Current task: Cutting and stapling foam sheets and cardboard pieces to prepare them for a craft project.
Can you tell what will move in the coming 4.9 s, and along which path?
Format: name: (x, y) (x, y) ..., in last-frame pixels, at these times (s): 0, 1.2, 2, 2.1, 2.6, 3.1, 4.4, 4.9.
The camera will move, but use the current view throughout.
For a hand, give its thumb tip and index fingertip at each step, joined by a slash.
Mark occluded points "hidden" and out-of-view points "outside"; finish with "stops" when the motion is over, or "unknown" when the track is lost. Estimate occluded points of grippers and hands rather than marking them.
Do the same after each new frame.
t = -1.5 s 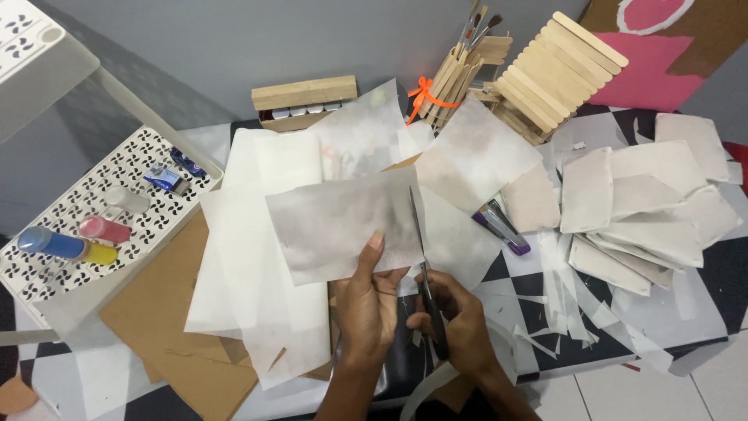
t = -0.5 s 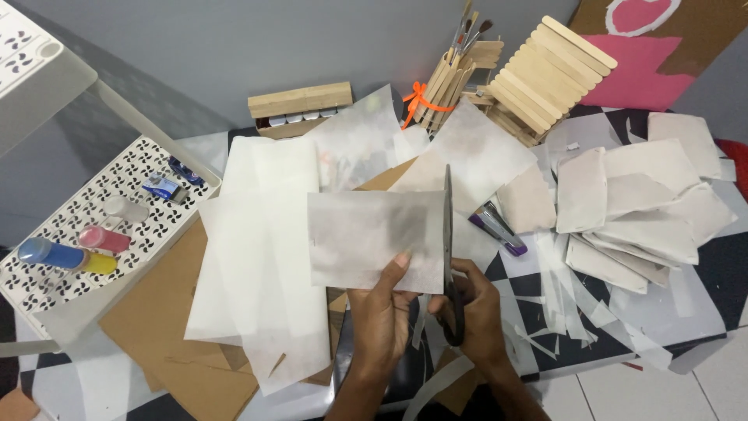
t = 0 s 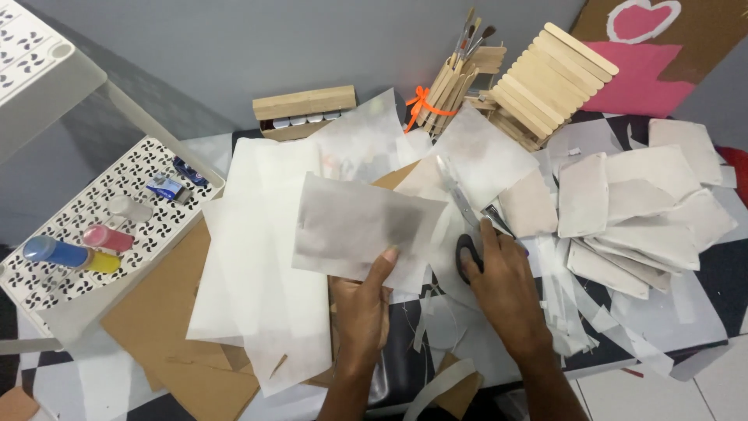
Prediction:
white foam-covered cardboard rectangle: (367, 232) (402, 226) (396, 221) (395, 222) (385, 206) (387, 201) (413, 201) (423, 207)
black-handled scissors: (472, 222) (454, 198) stops
purple and metal stapler: (499, 225) (499, 225) (499, 225) (499, 225) (499, 225) (500, 226) (446, 268) (449, 271)
left hand: (388, 257)/(368, 234) (407, 263)/(415, 254) (410, 263)/(412, 269) (407, 260)/(409, 268) (403, 260)/(387, 241) (402, 252)/(381, 239) (425, 257)/(412, 247) (429, 263)/(417, 250)
right hand: (464, 261)/(483, 221) (443, 266)/(438, 251) (446, 266)/(438, 258) (444, 264)/(437, 248) (422, 259)/(414, 257) (497, 243)/(503, 219) (442, 287)/(438, 246) (445, 287)/(444, 268)

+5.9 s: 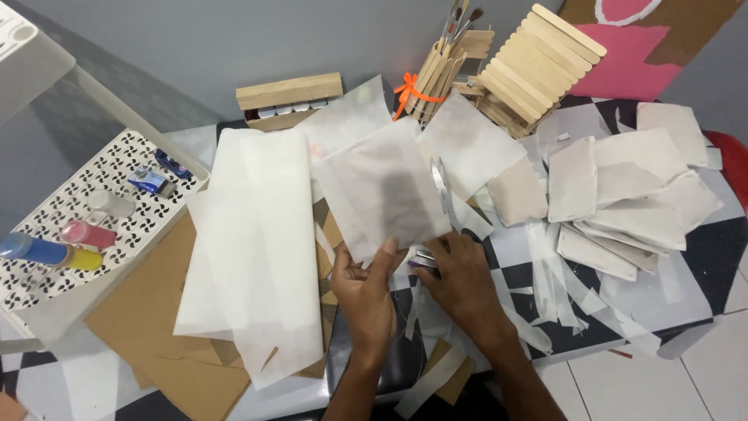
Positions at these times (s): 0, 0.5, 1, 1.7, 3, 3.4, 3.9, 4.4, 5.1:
white foam-covered cardboard rectangle: (383, 191) (392, 189) (378, 195) (381, 198) (368, 192) (388, 205) (401, 208) (416, 203) (401, 203)
left hand: (392, 243)/(381, 232) (389, 252)/(351, 240) (402, 251)/(402, 259) (412, 252)/(412, 255) (390, 250)/(386, 240) (403, 257)/(402, 245) (409, 260)/(408, 254) (402, 258)/(406, 255) (376, 250)/(373, 238)
right hand: (415, 271)/(426, 245) (438, 249)/(431, 235) (443, 246)/(435, 240) (435, 248)/(427, 245) (428, 275)/(428, 243) (416, 282)/(414, 241) (424, 280)/(422, 261) (429, 278)/(420, 254) (426, 247)/(423, 231)

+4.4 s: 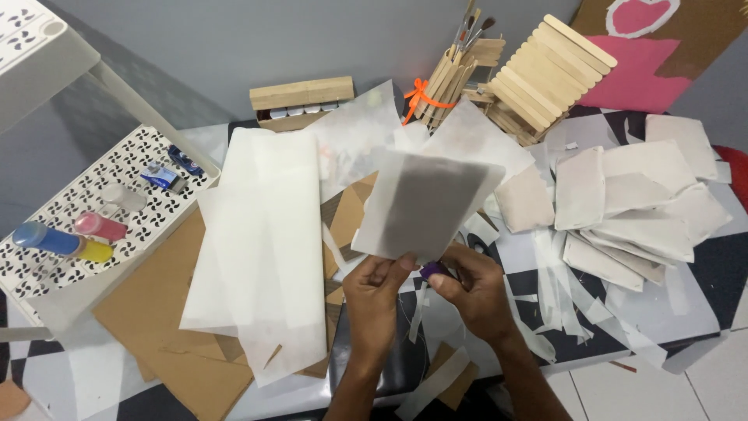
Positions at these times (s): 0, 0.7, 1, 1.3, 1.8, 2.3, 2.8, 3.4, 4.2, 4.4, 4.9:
white foam-covered cardboard rectangle: (425, 207) (410, 206) (418, 204) (424, 209) (395, 214) (421, 210) (396, 230) (386, 230) (384, 225) (406, 234) (422, 235)
left hand: (410, 261)/(414, 259) (384, 253)/(381, 241) (393, 254)/(392, 242) (391, 253)/(396, 242) (377, 254)/(379, 245) (387, 254)/(368, 234) (402, 257)/(398, 251) (400, 254)/(405, 244) (397, 255)/(402, 249) (415, 270)/(414, 265) (421, 276)/(421, 268)
right hand: (437, 282)/(427, 258) (434, 252)/(431, 235) (446, 242)/(443, 231) (447, 245)/(445, 219) (478, 237)/(480, 210) (475, 239)/(472, 231) (443, 257)/(438, 255) (437, 264)/(434, 248) (438, 263)/(441, 243) (470, 256)/(490, 198) (456, 255)/(442, 243)

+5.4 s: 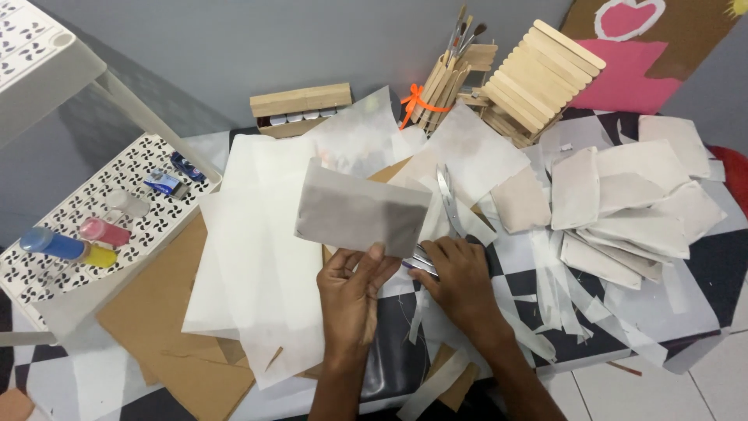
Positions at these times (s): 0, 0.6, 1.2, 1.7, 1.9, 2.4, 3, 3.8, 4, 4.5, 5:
white foam-covered cardboard rectangle: (362, 213) (375, 223) (379, 226) (390, 218) (392, 220) (350, 215) (395, 213) (401, 212) (404, 212) stops
left hand: (375, 251)/(375, 252) (389, 251)/(391, 249) (393, 252)/(399, 251) (398, 252)/(401, 238) (401, 254)/(402, 237) (362, 249)/(358, 238) (370, 247)/(371, 226) (407, 261)/(405, 250) (410, 260)/(407, 250) (414, 255)/(410, 241) (414, 256)/(411, 245)
right hand: (411, 274)/(423, 244) (420, 283)/(422, 247) (417, 285)/(422, 255) (420, 280)/(419, 264) (422, 278)/(424, 266) (418, 272)/(426, 242) (434, 254)/(429, 246) (429, 257)/(438, 243) (430, 264)/(442, 253) (431, 257)/(429, 241) (424, 259)/(420, 246)

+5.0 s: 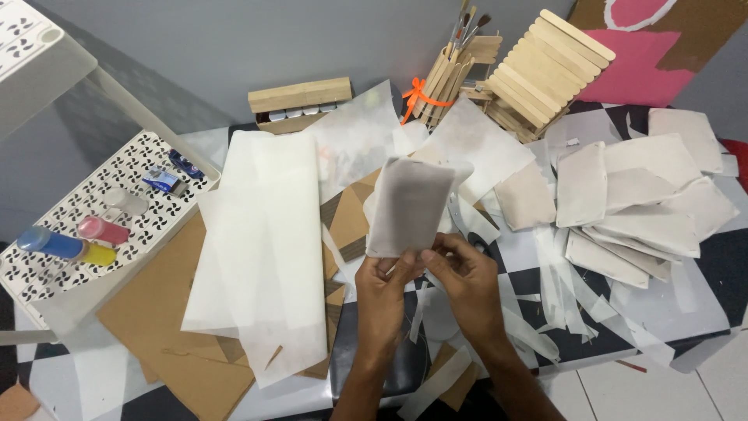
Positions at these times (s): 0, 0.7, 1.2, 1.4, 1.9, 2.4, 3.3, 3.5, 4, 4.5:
white foam-covered cardboard rectangle: (410, 208) (429, 202) (393, 194) (390, 193) (411, 201) (411, 205) (432, 205) (436, 205) (392, 196) (415, 224)
purple and metal stapler: (425, 269) (425, 269) (434, 258) (426, 263) (432, 266) (428, 272) (430, 265) (435, 263) (416, 271) (434, 289)
left hand: (415, 256)/(413, 244) (418, 262)/(413, 249) (390, 256)/(389, 252) (388, 255)/(387, 250) (402, 256)/(403, 247) (399, 257)/(403, 248) (414, 261)/(416, 245) (414, 261)/(420, 257) (373, 252)/(378, 253) (363, 252)/(367, 242)
right hand: (426, 259)/(422, 245) (435, 256)/(431, 251) (422, 265)/(431, 241) (410, 280)/(422, 241) (422, 283)/(414, 242) (414, 286)/(412, 251) (424, 283)/(419, 246) (431, 275)/(426, 243) (407, 283)/(412, 248) (480, 235)/(471, 222)

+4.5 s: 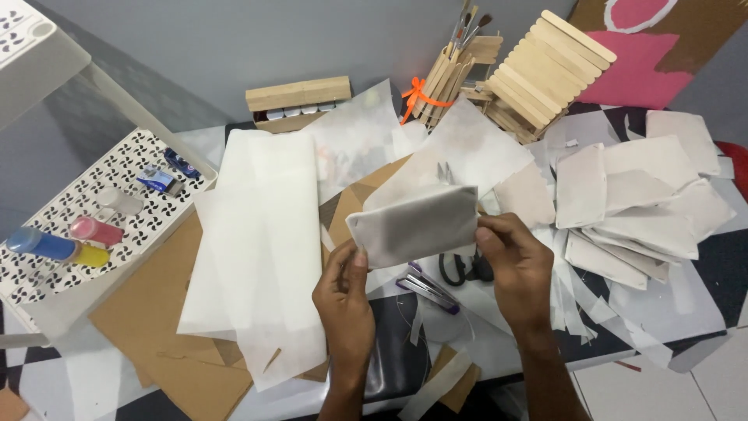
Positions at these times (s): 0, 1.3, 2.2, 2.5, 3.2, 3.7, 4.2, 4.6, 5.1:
white foam-covered cardboard rectangle: (415, 226) (392, 221) (395, 227) (398, 226) (390, 218) (356, 218) (372, 221) (385, 227) (393, 226)
purple and metal stapler: (428, 289) (428, 289) (428, 289) (428, 289) (428, 289) (413, 283) (434, 266) stops
left hand: (363, 254)/(367, 244) (393, 244)/(386, 227) (403, 247)/(388, 227) (410, 254)/(396, 234) (401, 248)/(410, 257) (375, 247)/(385, 251) (385, 251)/(392, 255) (398, 256)/(405, 252) (403, 255)/(405, 244)
right hand: (480, 236)/(471, 223) (443, 249)/(446, 228) (444, 251)/(435, 233) (445, 250)/(442, 231) (433, 255)/(434, 236) (401, 298)/(410, 259) (425, 284)/(414, 238) (421, 282)/(418, 249) (424, 278)/(421, 246)

